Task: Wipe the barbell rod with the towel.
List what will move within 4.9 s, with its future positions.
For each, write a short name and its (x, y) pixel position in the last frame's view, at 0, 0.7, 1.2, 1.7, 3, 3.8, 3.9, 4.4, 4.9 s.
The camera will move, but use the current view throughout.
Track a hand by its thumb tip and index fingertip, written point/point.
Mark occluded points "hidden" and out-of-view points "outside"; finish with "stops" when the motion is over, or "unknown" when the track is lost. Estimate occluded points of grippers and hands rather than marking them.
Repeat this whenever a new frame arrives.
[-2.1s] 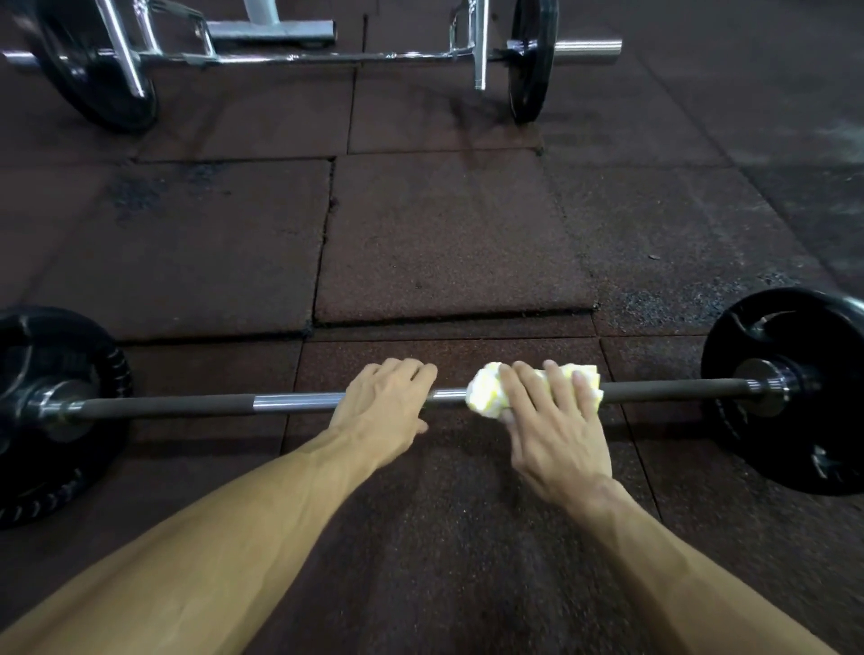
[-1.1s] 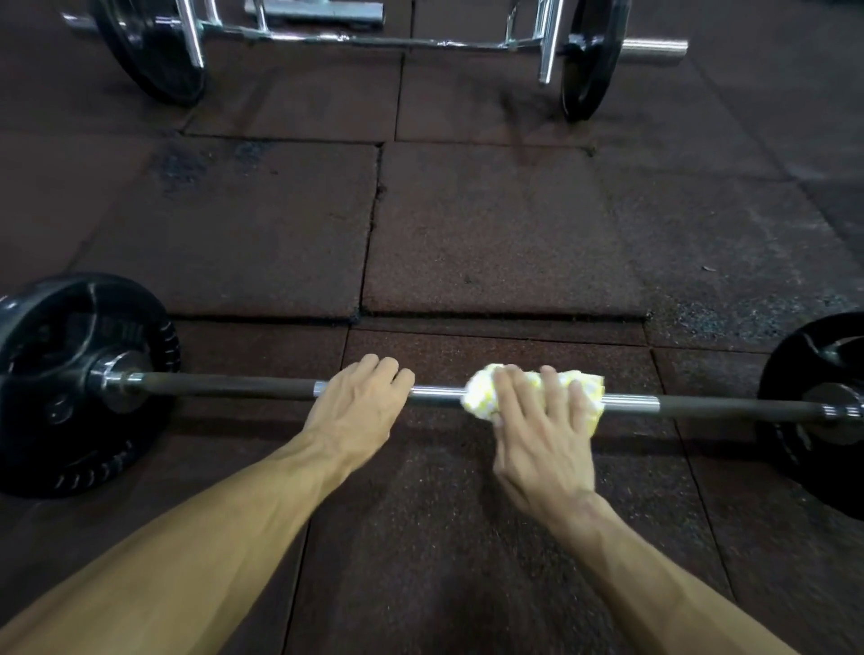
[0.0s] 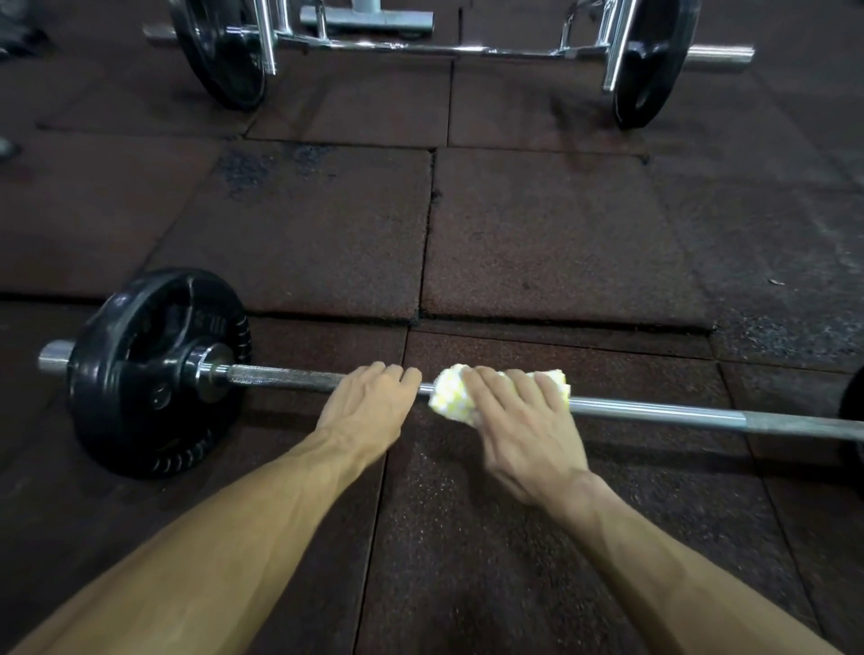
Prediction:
yellow and white towel: (499, 393) (468, 391) (426, 386) (398, 383) (321, 379) (354, 382) (337, 381) (310, 379) (337, 380)
left hand: (393, 400)/(409, 385) (372, 396)/(381, 379) (337, 389)/(354, 376) (323, 398)/(339, 361) (354, 404)/(363, 356) (391, 407)/(401, 354) (349, 400)/(357, 344) (339, 397)/(345, 346) (350, 399)/(354, 345)
right hand: (485, 419)/(481, 373) (439, 412)/(445, 369) (404, 406)/(407, 362) (393, 408)/(380, 358) (491, 398)/(493, 396) (485, 407)/(463, 374) (485, 418)/(464, 373) (450, 407)/(442, 370) (452, 403)/(431, 371)

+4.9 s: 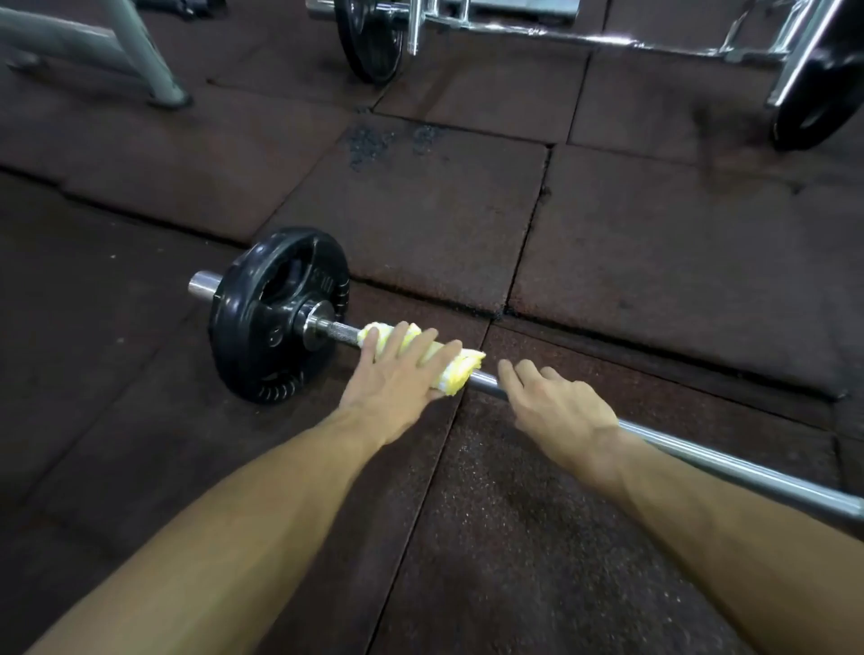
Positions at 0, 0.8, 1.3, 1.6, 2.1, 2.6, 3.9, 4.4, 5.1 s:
yellow and white towel: (421, 355) (412, 354) (473, 370) (414, 352) (439, 369) (435, 365) (437, 356) (375, 317) (221, 278)
left hand: (430, 375)/(443, 327) (452, 396)/(459, 339) (492, 412)/(518, 352) (446, 390)/(464, 333) (444, 406)/(474, 348) (438, 411)/(476, 354) (444, 388)/(464, 331) (357, 323)/(388, 276) (216, 315)/(226, 259)
right hand: (526, 403)/(511, 368) (524, 403)/(510, 369) (518, 403)/(526, 385) (528, 413)/(533, 400) (524, 403)/(522, 387) (523, 417)/(523, 385) (523, 406)/(543, 396) (435, 403)/(423, 347) (333, 348)/(350, 324)

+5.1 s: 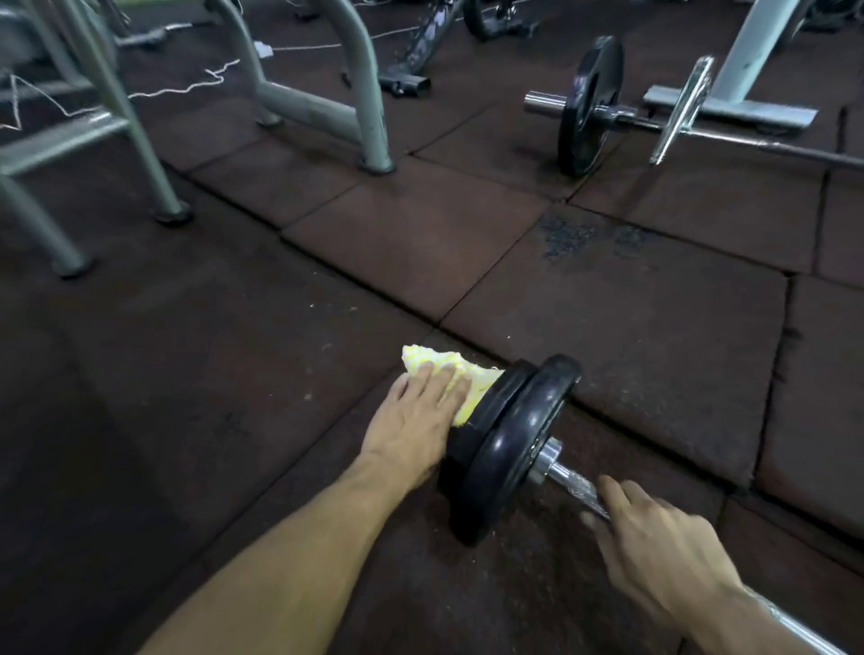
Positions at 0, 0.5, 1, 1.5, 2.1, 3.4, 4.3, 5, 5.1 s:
yellow and white towel: (451, 381) (440, 375) (426, 374) (441, 378) (435, 376) (438, 379) (455, 371) (641, 496) (646, 482)
left hand: (436, 418)/(463, 363) (447, 397)/(476, 357) (418, 401)/(449, 341) (435, 417)/(481, 371) (428, 405)/(478, 356) (438, 407)/(482, 360) (436, 376)/(454, 341) (646, 513)/(680, 459) (655, 496)/(680, 441)
right hand: (578, 509)/(589, 474) (606, 524)/(591, 473) (608, 526)/(591, 475) (608, 523)/(592, 479) (565, 490)/(570, 472) (580, 481)/(572, 450) (588, 483)/(578, 448) (745, 621)/(760, 544) (747, 620)/(766, 555)

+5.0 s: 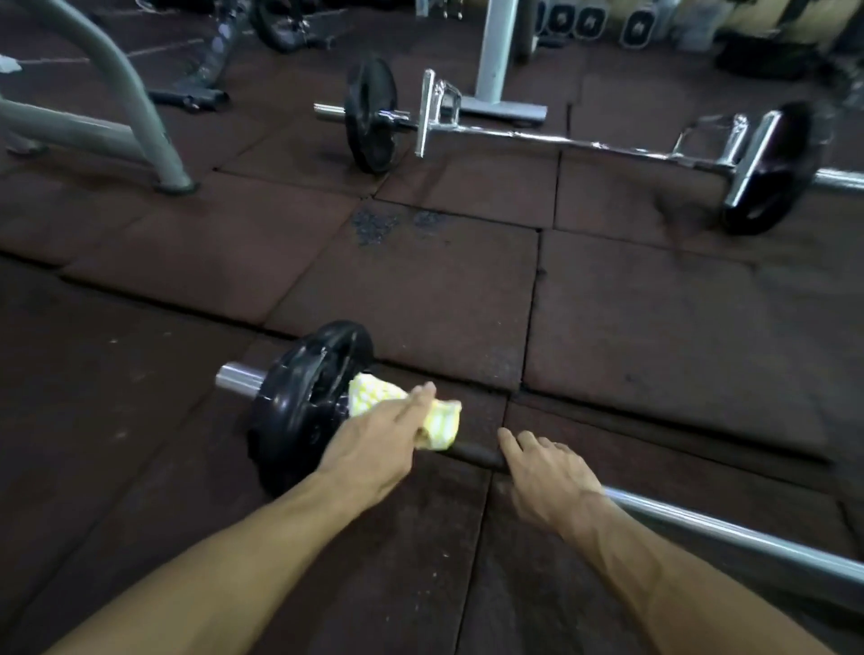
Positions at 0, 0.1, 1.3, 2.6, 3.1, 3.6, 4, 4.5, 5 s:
yellow and white towel: (404, 411) (402, 399) (467, 456) (818, 547) outside outside outside outside outside
left hand: (408, 422)/(426, 375) (408, 406)/(421, 361) (469, 457)/(462, 420) outside/(841, 514) (735, 557)/(735, 510) (851, 582)/(846, 541) outside outside outside
right hand: (497, 475)/(502, 420) (497, 473)/(506, 426) (533, 489)/(536, 444) (855, 576)/(858, 497) (820, 582)/(803, 528) outside outside outside outside

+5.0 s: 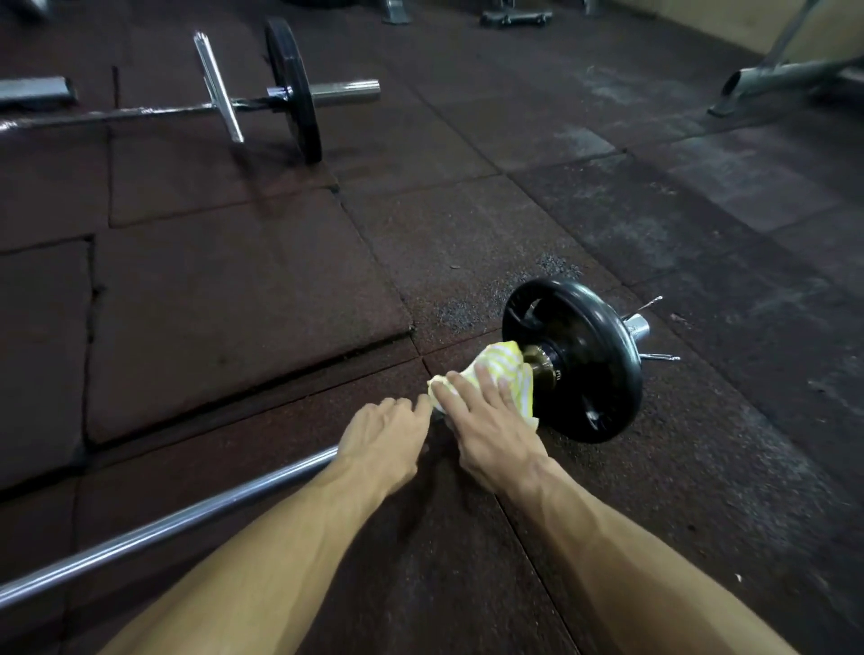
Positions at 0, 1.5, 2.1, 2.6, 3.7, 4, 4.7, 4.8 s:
yellow and white towel: (486, 385) (634, 318) (637, 311) (641, 311) (634, 314) (644, 312) stops
left hand: (419, 434)/(422, 398) (525, 365)/(529, 359) (520, 386)/(519, 367) (526, 362)/(533, 349) (521, 374)/(528, 364) (530, 368)/(531, 355) (514, 385)/(522, 380) (515, 385)/(518, 376)
right hand: (461, 422)/(437, 378) (638, 340)/(615, 320) (612, 360)/(604, 324) (618, 351)/(605, 322) (616, 348)/(607, 321) (620, 365)/(610, 321) (620, 356)/(609, 322) (629, 341)/(615, 316)

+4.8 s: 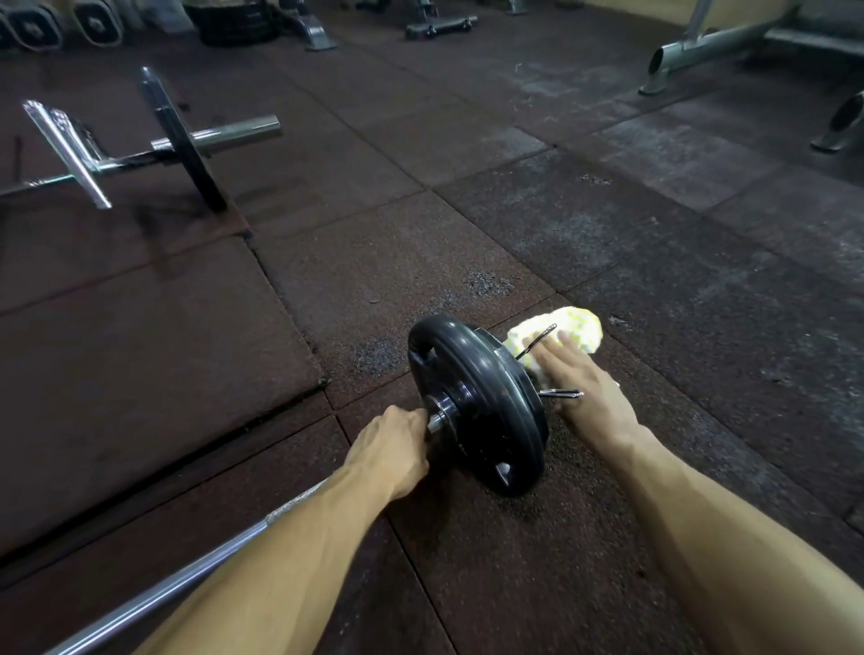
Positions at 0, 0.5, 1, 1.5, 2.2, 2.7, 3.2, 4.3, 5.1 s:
yellow and white towel: (555, 336) (521, 257) (408, 435) (372, 462) (327, 484) (241, 541) (183, 574) outside (76, 643)
left hand: (414, 445)/(418, 433) (380, 465)/(376, 407) (285, 510)/(293, 491) (234, 546)/(239, 511) (171, 598)/(179, 568) outside outside outside outside
right hand: (540, 371)/(524, 344) (528, 311)/(499, 263) (355, 446)/(361, 403) (323, 482)/(338, 470) (292, 506)/(314, 496) (189, 566)/(230, 549) (125, 613)/(170, 565) outside outside/(56, 606)

